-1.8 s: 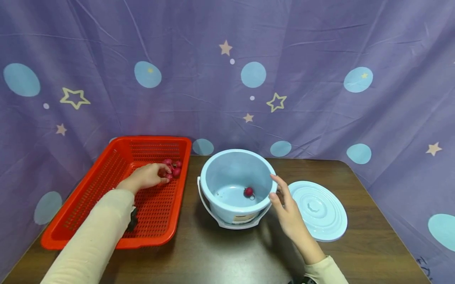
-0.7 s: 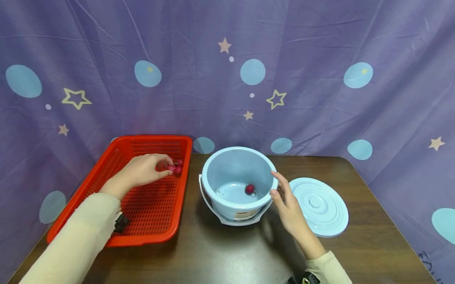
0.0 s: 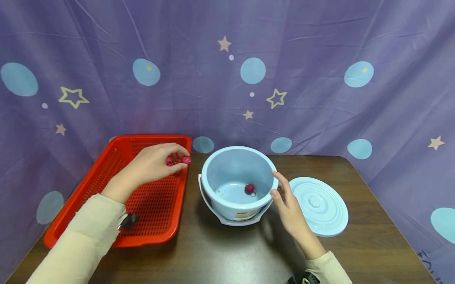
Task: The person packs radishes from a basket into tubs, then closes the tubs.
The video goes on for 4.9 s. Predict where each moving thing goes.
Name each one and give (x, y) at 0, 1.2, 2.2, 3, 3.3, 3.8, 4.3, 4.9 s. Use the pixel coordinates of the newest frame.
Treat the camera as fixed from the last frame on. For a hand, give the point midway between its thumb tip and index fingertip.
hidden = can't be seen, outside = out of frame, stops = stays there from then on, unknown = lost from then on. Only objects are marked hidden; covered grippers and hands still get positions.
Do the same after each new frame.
small red radish: (186, 159) (219, 174) (227, 198) stops
round red radish: (177, 170) (177, 170) (177, 170) (177, 170) (176, 170) (177, 169) (175, 166) (171, 162)
left hand: (182, 163) (214, 178) (186, 159) (173, 166) (174, 169) (173, 171) (172, 168) (167, 165)

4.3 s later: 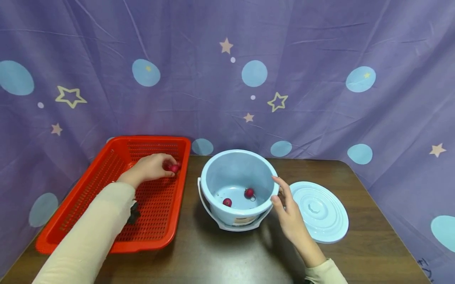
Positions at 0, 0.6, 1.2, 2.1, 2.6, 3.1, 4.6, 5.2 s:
round red radish: (174, 168) (170, 165) (179, 167) (204, 171) (217, 179) (218, 197) stops
left hand: (171, 170) (166, 167) (175, 169) (200, 174) (213, 181) (214, 180) (169, 168) (161, 169)

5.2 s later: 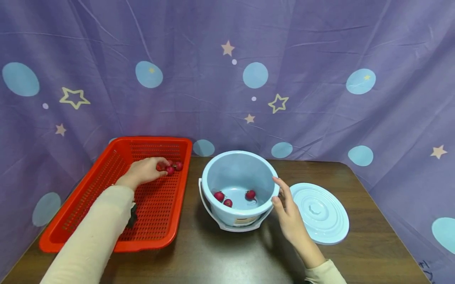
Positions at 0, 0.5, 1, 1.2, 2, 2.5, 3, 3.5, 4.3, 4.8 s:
small red radish: (170, 170) (170, 170) (170, 169) (169, 170) (169, 165) (169, 160) (178, 160) (194, 161) (215, 176) (231, 194)
left hand: (163, 170) (165, 170) (165, 170) (165, 170) (165, 165) (164, 162) (173, 162) (189, 162) (211, 179) (210, 177)

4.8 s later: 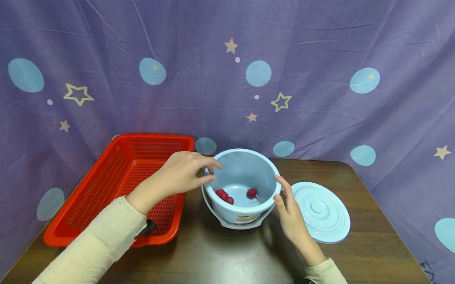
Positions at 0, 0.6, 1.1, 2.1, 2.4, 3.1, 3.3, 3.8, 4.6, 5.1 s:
large pinkish-red radish: hidden hidden hidden (170, 163) (170, 163) (169, 163) (168, 163) (175, 156) (188, 154) (202, 159)
left hand: (213, 175) (190, 159) (178, 158) (163, 157) (165, 160) (166, 163) (165, 164) (171, 158) (184, 155) (198, 161)

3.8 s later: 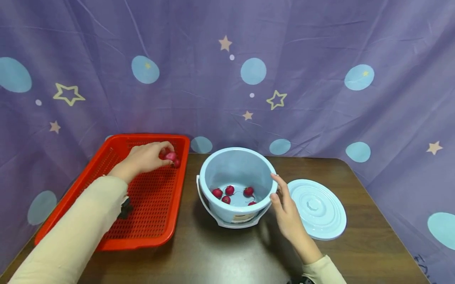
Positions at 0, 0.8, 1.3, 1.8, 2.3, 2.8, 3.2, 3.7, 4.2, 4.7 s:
large pinkish-red radish: (171, 156) (183, 154) (197, 159) (211, 169) (221, 181) (232, 184) (240, 187) stops
left hand: (166, 158) (179, 155) (194, 161) (208, 171) (217, 183) (218, 185) (212, 179) (191, 162) (177, 156) (168, 158)

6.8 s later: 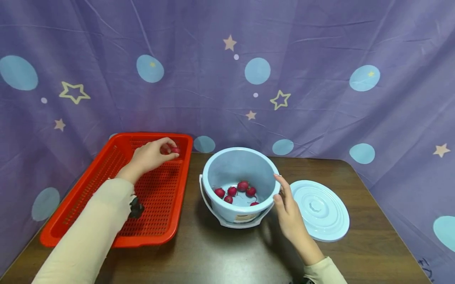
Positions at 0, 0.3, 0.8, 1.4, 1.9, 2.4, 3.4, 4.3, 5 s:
dark red radish: (175, 151) (180, 149) (188, 148) (210, 161) (221, 171) hidden hidden hidden hidden
left hand: (172, 153) (176, 151) (183, 150) (206, 164) (217, 174) (219, 174) (283, 237) (292, 216) (289, 206)
right hand: (269, 184) (269, 184) (269, 184) (270, 184) (269, 184) (270, 184) (301, 185) (342, 206) (340, 210)

